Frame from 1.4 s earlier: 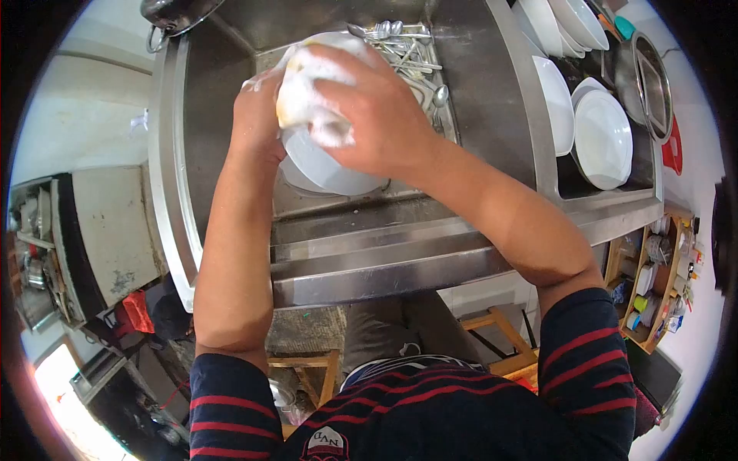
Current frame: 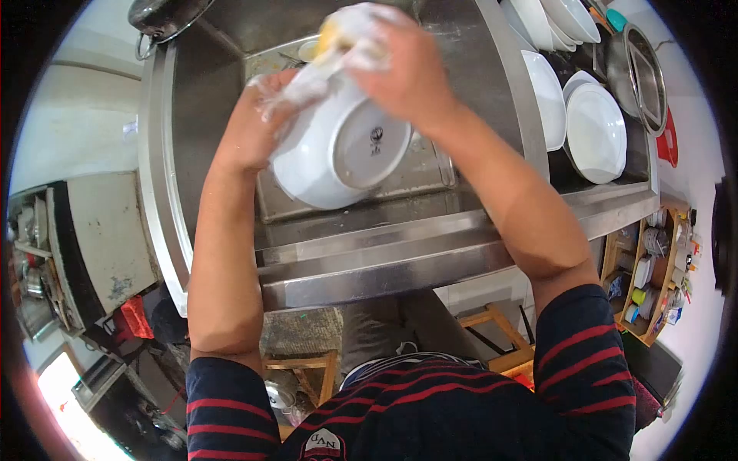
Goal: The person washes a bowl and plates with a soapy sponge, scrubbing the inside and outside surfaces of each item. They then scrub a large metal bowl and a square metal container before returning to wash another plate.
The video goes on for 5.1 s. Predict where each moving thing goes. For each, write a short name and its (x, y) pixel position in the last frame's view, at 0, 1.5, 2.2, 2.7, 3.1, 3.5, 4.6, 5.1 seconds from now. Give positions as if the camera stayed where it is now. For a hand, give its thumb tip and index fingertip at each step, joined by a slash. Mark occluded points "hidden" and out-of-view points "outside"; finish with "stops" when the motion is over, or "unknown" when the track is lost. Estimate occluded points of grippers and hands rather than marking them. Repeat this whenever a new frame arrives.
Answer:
yellow soapy sponge: (346, 40) (360, 50) (378, 35) (301, 129) (355, 30) (331, 109) (380, 48) (438, 7)
white round deep plate: (343, 138) (253, 42) (290, 36) (301, 53) (370, 77) (308, 54) (291, 63) (281, 76)
left hand: (314, 90)/(321, 80) (164, 72)/(184, 55) (238, 47)/(272, 47) (251, 75)/(262, 72) (296, 61)/(320, 61) (222, 56)/(253, 50) (224, 65)/(242, 66) (239, 87)/(244, 91)
right hand: (346, 67)/(342, 33) (384, 16)/(331, 20) (326, 76)/(342, 39) (311, 147)/(293, 92) (363, 54)/(358, 13) (345, 127)/(307, 88) (373, 69)/(372, 38) (437, 9)/outside

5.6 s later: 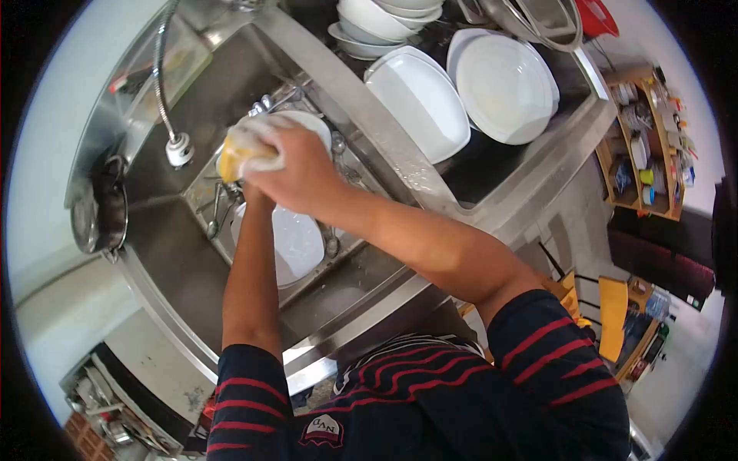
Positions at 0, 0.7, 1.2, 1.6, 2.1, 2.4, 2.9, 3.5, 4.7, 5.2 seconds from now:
yellow soapy sponge: (244, 153) (266, 113) (262, 155) (254, 167) (244, 179) (244, 185) (228, 234) (256, 177) (221, 274) (229, 226)
white round deep plate: (297, 138) (281, 139) (281, 139) (281, 139) (281, 139) (281, 139) (281, 139) (281, 139) hidden hidden
white round deep plate: (504, 89) (504, 89) (508, 90) (496, 90) (481, 89) (482, 96) (475, 87) (223, 282) (255, 230) (257, 239)
left hand: (256, 151)/(260, 142) (218, 175)/(221, 163) (489, 73)/(469, 42) (473, 63)/(456, 48) (464, 56)/(447, 37) (470, 59)/(463, 61) (472, 76)/(465, 72) (193, 327)/(198, 311) (194, 267)/(210, 242) (196, 266)/(213, 239)
right hand: (250, 165)/(250, 124) (270, 125)/(277, 106) (269, 177)/(258, 159) (268, 174)/(260, 163) (254, 184)/(247, 177) (253, 187)/(244, 185) (238, 217)/(231, 225) (250, 191)/(256, 156) (240, 281)/(203, 268) (244, 241)/(218, 217)

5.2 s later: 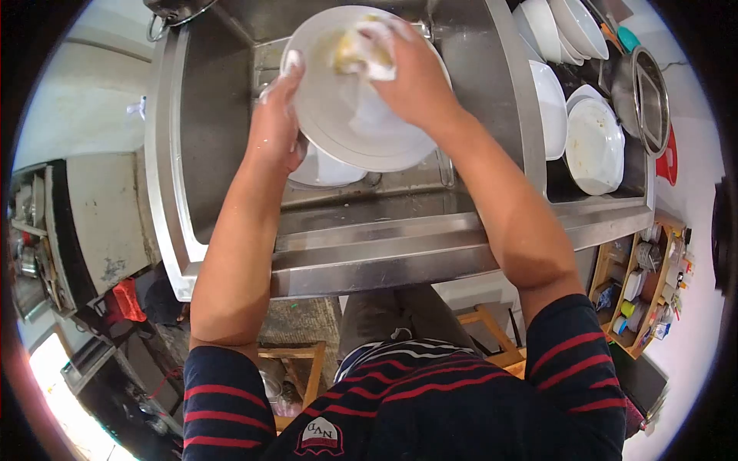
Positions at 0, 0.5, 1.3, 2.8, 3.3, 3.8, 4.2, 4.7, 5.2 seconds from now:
yellow soapy sponge: (361, 51) (365, 64) (326, 72) (382, 59) (360, 67) (354, 40) (384, 42) (373, 49) (330, 117)
white round deep plate: (366, 89) (333, 76) (369, 85) (312, 73) (300, 57) (386, 114) (361, 89) (372, 94) (342, 79)
left hand: (293, 52)/(317, 56) (270, 52)/(293, 56) (287, 49)/(318, 53) (243, 53)/(263, 50) (259, 72)/(263, 72) (335, 105)/(339, 86) (300, 89)/(306, 80) (322, 61)/(331, 61) (268, 47)/(299, 50)
right hand: (359, 76)/(359, 35) (365, 79)/(364, 43) (328, 97)/(320, 49) (377, 62)/(379, 36) (363, 73)/(368, 39) (357, 58)/(355, 17) (390, 61)/(377, 33) (375, 61)/(370, 25) (345, 132)/(315, 102)

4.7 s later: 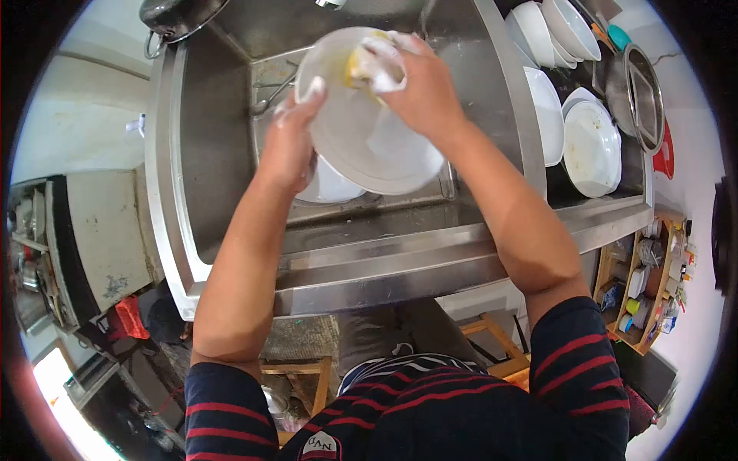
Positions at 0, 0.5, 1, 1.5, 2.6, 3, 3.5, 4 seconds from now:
yellow soapy sponge: (371, 65) (331, 135) (360, 114) (349, 107) (323, 83) (361, 63) (367, 71) (361, 68)
white round deep plate: (371, 111) (341, 97) (322, 94) (314, 99) (353, 110) (335, 97) (315, 95) (290, 82)
left hand: (321, 79)/(329, 78) (267, 65)/(298, 67) (251, 68)/(274, 73) (261, 62)/(303, 73) (333, 111)/(338, 96) (298, 86)/(305, 77) (268, 78)/(276, 73) (220, 79)/(238, 68)
right hand: (373, 77)/(367, 40) (347, 150)/(316, 121) (373, 124)/(368, 110) (360, 131)/(338, 103) (337, 111)/(324, 67) (356, 87)/(360, 55) (361, 92)/(370, 60) (349, 103)/(350, 60)

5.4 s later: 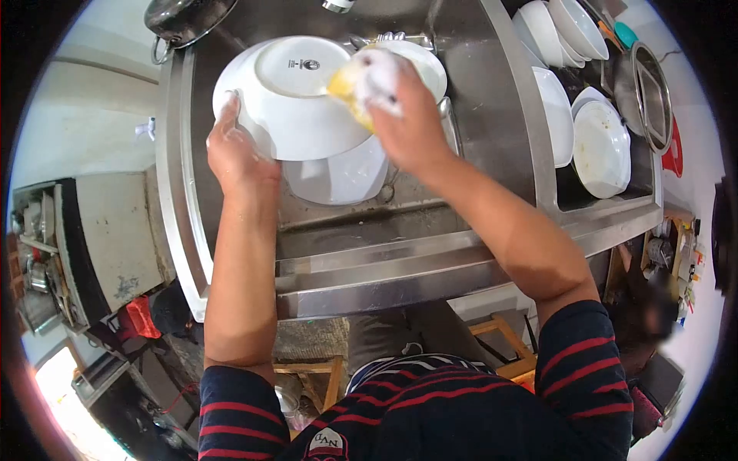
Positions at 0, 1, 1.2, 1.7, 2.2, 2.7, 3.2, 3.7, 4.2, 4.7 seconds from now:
yellow soapy sponge: (362, 88) (370, 97) (397, 63) (329, 120) (406, 46) (317, 108) (335, 137) (394, 51) (426, 53) (442, 50)
white round deep plate: (297, 98) (323, 102) (330, 106) (306, 95) (368, 124) (352, 147) (301, 101) (358, 129) (363, 121) (336, 72)
left hand: (233, 89)/(247, 80) (255, 79)/(268, 71) (258, 82)/(273, 73) (226, 91)/(244, 75) (316, 82)/(337, 91) (271, 75)/(311, 82) (228, 86)/(246, 81) (339, 103)/(342, 100) (339, 105)/(337, 104) (257, 99)/(276, 72)
right hand: (365, 97)/(365, 68) (371, 114)/(357, 76) (389, 75)/(389, 45) (342, 139)/(325, 102) (415, 47)/(414, 26) (327, 130)/(310, 94) (355, 170)/(334, 136) (401, 56)/(397, 33) (410, 52)/(412, 37) (437, 26)/(426, 24)

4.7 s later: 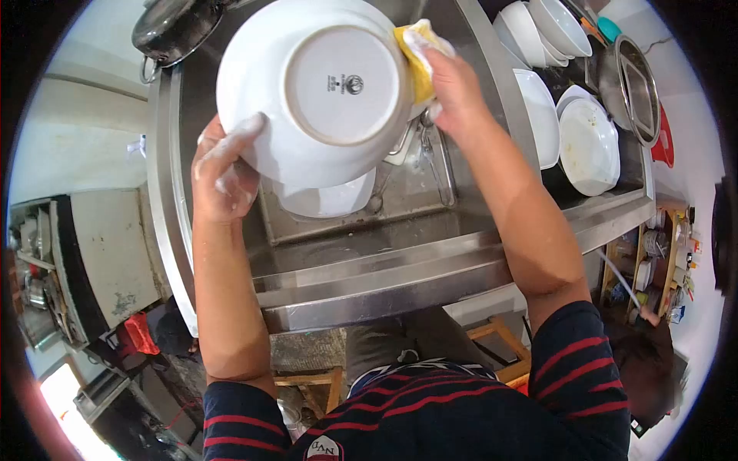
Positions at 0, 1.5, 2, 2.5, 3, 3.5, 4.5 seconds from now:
yellow soapy sponge: (420, 60) (331, 152) (423, 79) (420, 57) (441, 38) (361, 78) (336, 119)
white round deep plate: (315, 90) (244, 77) (335, 114) (316, 91) (319, 84) (284, 94) (279, 96)
left hand: (239, 121)/(257, 92) (192, 120)/(185, 101) (317, 146)/(308, 139) (304, 148)/(319, 118) (220, 104)/(252, 84) (217, 111)/(239, 104) (210, 114)/(229, 99)
right hand: (413, 36)/(404, 34) (337, 111)/(314, 128) (405, 72)/(405, 81) (393, 66)/(387, 59) (403, 63)/(398, 46) (363, 91)/(375, 56) (340, 148)/(331, 111)

